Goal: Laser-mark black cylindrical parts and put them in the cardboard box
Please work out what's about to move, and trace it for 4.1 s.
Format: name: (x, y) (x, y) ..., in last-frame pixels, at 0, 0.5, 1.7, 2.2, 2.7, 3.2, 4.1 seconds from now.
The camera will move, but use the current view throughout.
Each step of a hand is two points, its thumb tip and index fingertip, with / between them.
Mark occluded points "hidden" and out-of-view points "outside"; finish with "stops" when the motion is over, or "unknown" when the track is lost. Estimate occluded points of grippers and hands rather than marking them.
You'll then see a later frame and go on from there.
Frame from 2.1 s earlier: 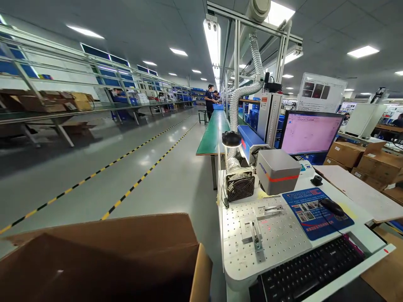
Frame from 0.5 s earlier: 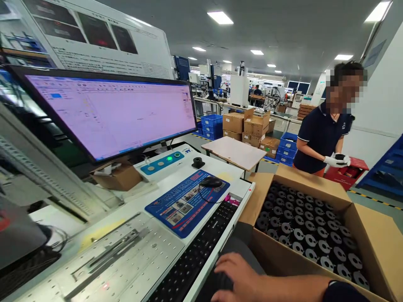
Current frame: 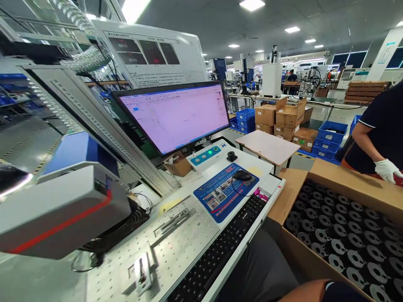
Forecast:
black cylindrical part: (238, 284) (227, 298) (153, 258) (151, 260) stops

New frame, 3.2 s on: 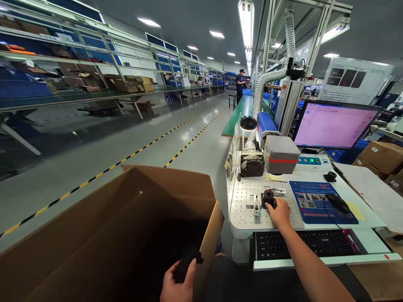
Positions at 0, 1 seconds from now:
right hand: (268, 204)/(273, 200) (296, 239)/(292, 231)

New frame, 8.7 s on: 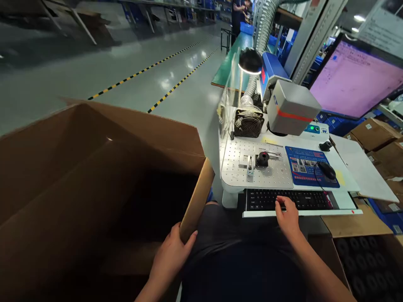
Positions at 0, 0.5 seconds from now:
right hand: (278, 203)/(277, 199) (281, 215)/(275, 207)

